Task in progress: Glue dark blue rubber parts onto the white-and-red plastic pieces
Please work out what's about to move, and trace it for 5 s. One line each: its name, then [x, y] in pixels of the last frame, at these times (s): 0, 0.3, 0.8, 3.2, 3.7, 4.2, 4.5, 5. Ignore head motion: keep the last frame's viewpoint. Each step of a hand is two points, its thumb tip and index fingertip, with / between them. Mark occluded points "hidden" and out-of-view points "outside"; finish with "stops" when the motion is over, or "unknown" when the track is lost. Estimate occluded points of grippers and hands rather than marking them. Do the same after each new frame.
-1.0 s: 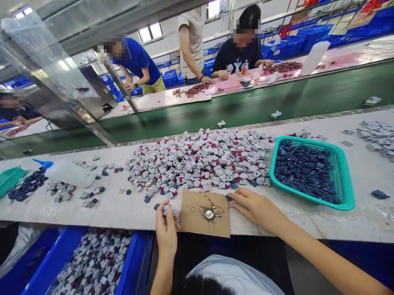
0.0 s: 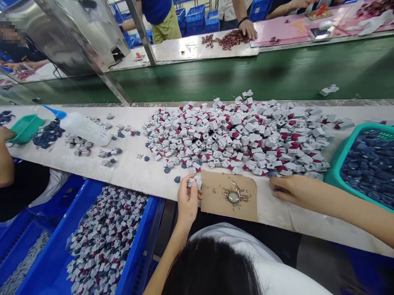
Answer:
white plastic piece: [193, 183] [190, 180] [200, 190] hidden hidden hidden hidden hidden
white plastic piece: hidden hidden hidden [190, 96] [178, 93] [162, 89] [163, 159] [206, 186]
dark blue rubber part: hidden hidden hidden hidden hidden [295, 176] [251, 185] [234, 199]
left hand: [195, 181]/[195, 177] [192, 181]/[189, 172] [201, 190]/[197, 180] unknown

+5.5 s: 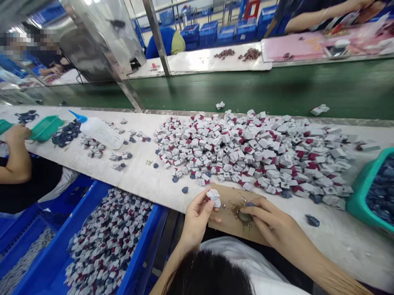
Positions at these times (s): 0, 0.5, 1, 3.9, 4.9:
dark blue rubber part: [249, 206] [243, 215] [244, 216] hidden hidden
white plastic piece: hidden hidden hidden [152, 104] [211, 210]
dark blue rubber part: hidden hidden hidden [282, 192] [247, 216]
left hand: [216, 201]/[215, 191] [218, 201]/[215, 192] [219, 202]/[217, 195] [159, 100]/[161, 106] [217, 214]/[211, 204]
right hand: [254, 216]/[241, 215] [251, 218]/[238, 209] [249, 218]/[248, 221] [289, 190]/[277, 190] [248, 218]/[244, 217]

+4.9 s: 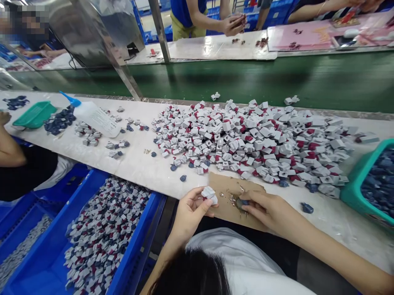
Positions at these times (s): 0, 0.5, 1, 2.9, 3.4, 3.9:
white plastic piece: [209, 195] [213, 195] [222, 201] hidden hidden hidden
white plastic piece: hidden hidden hidden [172, 84] [169, 87] [163, 116]
left hand: [215, 199]/[209, 190] [218, 199]/[211, 192] [231, 209]/[217, 198] [163, 98]/[158, 92] [175, 84]/[171, 83] [170, 119]/[164, 116]
right hand: [245, 204]/[240, 204] [245, 204]/[246, 210] [243, 200]/[238, 197] unknown

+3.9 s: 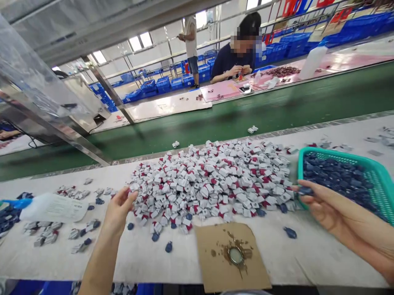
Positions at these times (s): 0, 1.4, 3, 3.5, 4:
white plastic piece: [130, 192] [205, 268] hidden hidden hidden
dark blue rubber part: [305, 191] [233, 252] hidden hidden hidden
white plastic piece: hidden hidden [133, 153] [130, 172] [125, 199]
left hand: [140, 189]/[134, 185] [214, 272]/[205, 256] [83, 252]/[49, 258] [138, 148]/[136, 147] [133, 193]/[139, 189]
right hand: [310, 190]/[301, 182] [241, 257]/[230, 254] unknown

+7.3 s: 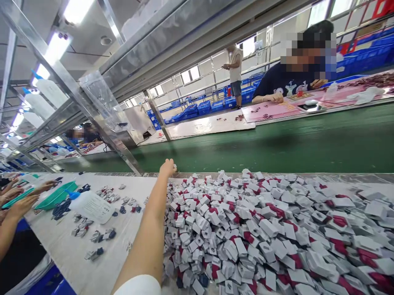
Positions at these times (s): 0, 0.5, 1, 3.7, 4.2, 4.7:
white plastic piece: [174, 168] [152, 242] outside hidden hidden hidden
left hand: [179, 164]/[176, 162] [158, 259]/[156, 261] outside [237, 171]/[234, 160] [336, 168]/[342, 155] outside

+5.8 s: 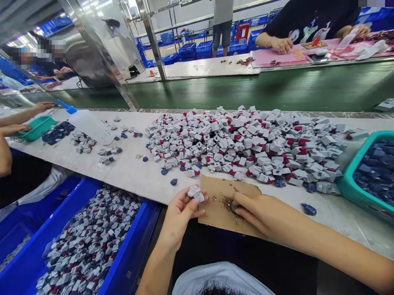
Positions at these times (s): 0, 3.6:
left hand: [201, 196]/[198, 187] [199, 185]/[192, 184]

